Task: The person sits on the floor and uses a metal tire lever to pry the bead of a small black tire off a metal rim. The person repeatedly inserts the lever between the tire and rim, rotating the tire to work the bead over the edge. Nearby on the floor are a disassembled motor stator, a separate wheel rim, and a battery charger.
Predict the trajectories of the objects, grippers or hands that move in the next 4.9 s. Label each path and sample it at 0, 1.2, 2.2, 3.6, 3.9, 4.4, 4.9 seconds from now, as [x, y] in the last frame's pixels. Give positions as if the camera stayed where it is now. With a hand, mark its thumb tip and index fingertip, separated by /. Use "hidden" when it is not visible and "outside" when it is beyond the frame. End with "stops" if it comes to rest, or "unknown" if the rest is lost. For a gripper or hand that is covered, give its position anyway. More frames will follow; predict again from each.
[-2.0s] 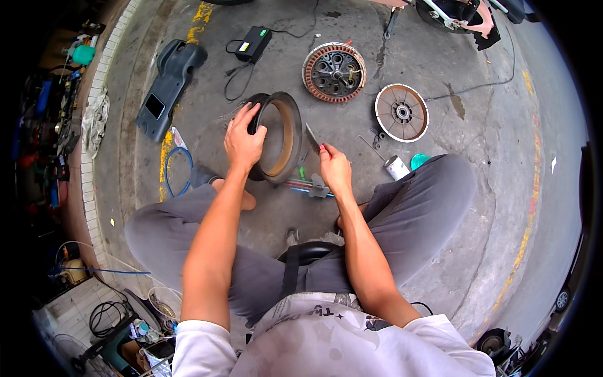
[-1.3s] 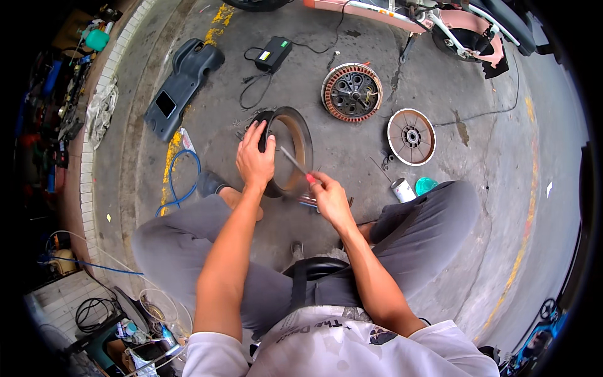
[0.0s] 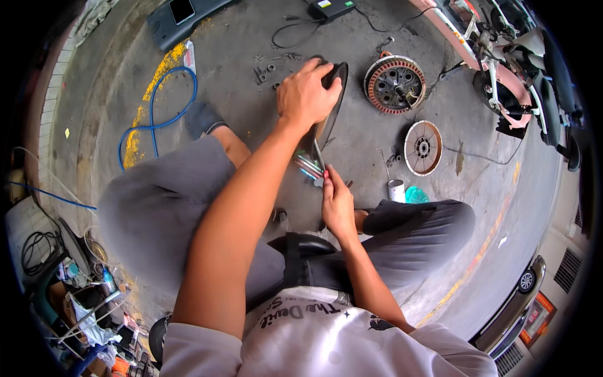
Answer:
black metal wheel rim with rusty interior: [320, 108] [322, 104] [332, 106] [326, 101] [325, 104] [331, 108] [300, 96]
wire brush with red handle: [324, 169] [318, 159] [333, 141] [322, 161] [345, 134] [384, 160] [383, 133]
left hand: [337, 79]/[329, 64] [335, 74]/[326, 60] [348, 83]/[340, 69] [339, 67]/[329, 56] [340, 68]/[331, 56] [349, 90]/[338, 49] [281, 115]/[248, 89]
right hand: [328, 176]/[329, 168] [319, 172]/[321, 162] [333, 148]/[335, 141] [325, 172]/[326, 163] [348, 141]/[349, 134] [389, 163]/[383, 164] [388, 148]/[377, 132]

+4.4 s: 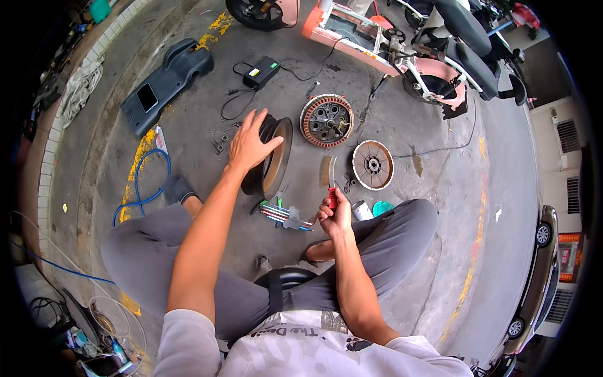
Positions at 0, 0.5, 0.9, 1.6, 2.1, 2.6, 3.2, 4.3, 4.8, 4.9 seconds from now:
black metal wheel rim with rusty interior: [269, 156] [246, 156] [249, 165] [266, 159] [267, 152] [267, 152] [263, 150] [266, 150] [258, 147] [255, 147]
wire brush with red handle: [332, 186] [317, 162] [324, 173] [304, 187] [272, 195] [273, 179] [274, 200] [290, 168] [286, 178] [286, 182]
left hand: [278, 138]/[262, 108] [235, 175]/[205, 160] [237, 162]/[213, 147] [261, 171]/[234, 143] [265, 141]/[255, 124] [271, 141]/[260, 129] [271, 139]/[260, 127] [263, 133]/[252, 124] [255, 129]/[244, 122] [254, 129]/[243, 122]
right hand: [337, 186]/[332, 189] [326, 173]/[312, 163] [332, 180]/[319, 172] [307, 192]/[299, 194] [279, 202]/[275, 196] [275, 189]/[274, 176] [280, 214]/[276, 197] [292, 175]/[293, 167] [286, 186]/[289, 177] [288, 186]/[291, 177]

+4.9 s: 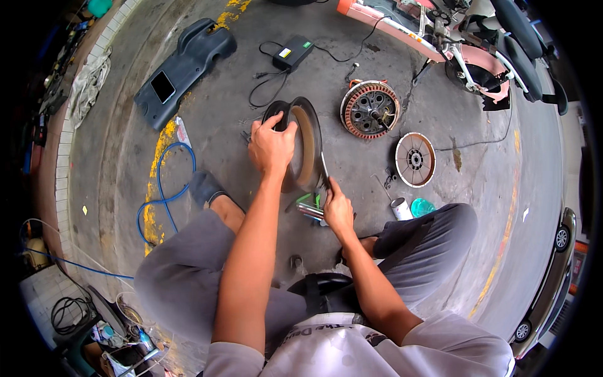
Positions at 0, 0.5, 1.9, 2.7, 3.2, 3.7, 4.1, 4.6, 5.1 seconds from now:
black metal wheel rim with rusty interior: [296, 143] [305, 143] [304, 144] [307, 138] [300, 142] [305, 144] [307, 142] [334, 140] [316, 153]
wire brush with red handle: [328, 178] [332, 153] [334, 155] [330, 147] [336, 145] [326, 159] [323, 166] [366, 189] [369, 177]
left hand: [295, 123]/[281, 114] [300, 123]/[287, 112] [299, 121]/[287, 111] [302, 118]/[290, 108] [298, 122]/[287, 112] [299, 124]/[288, 114] [309, 124]/[298, 111] [342, 153]/[320, 106] [311, 150]/[284, 126]
right hand: [330, 183]/[333, 172] [333, 167]/[334, 157] [335, 167]/[337, 156] [332, 160]/[333, 148] [342, 158]/[341, 147] [331, 170]/[328, 161] [325, 173]/[323, 163] [367, 195]/[366, 187] [370, 182]/[366, 174]

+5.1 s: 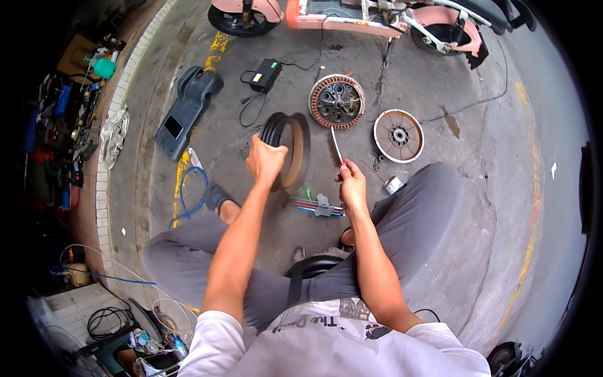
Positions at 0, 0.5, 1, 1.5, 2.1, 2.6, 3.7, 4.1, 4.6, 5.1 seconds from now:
black metal wheel rim with rusty interior: [285, 151] [275, 163] [278, 156] [273, 157] [286, 149] [294, 156] [251, 158] [273, 169] [269, 166] [274, 166]
wire brush with red handle: [341, 160] [329, 161] [313, 172] [324, 172] [338, 143] [327, 113] [347, 104] [342, 108] [344, 113] [345, 116]
left hand: [279, 149]/[255, 136] [267, 156]/[244, 151] [270, 142]/[243, 137] [270, 148]/[242, 139] [293, 142]/[263, 130] [308, 165]/[282, 137] [247, 148]/[220, 126] [269, 159]/[244, 143] stops
right hand: [341, 164]/[340, 159] [330, 165]/[329, 159] [314, 176]/[315, 169] [326, 175]/[324, 172] [336, 146]/[337, 141] [330, 119]/[330, 111] [351, 112]/[356, 104] [348, 117]/[351, 109] [347, 118]/[351, 112] [348, 121]/[354, 114]

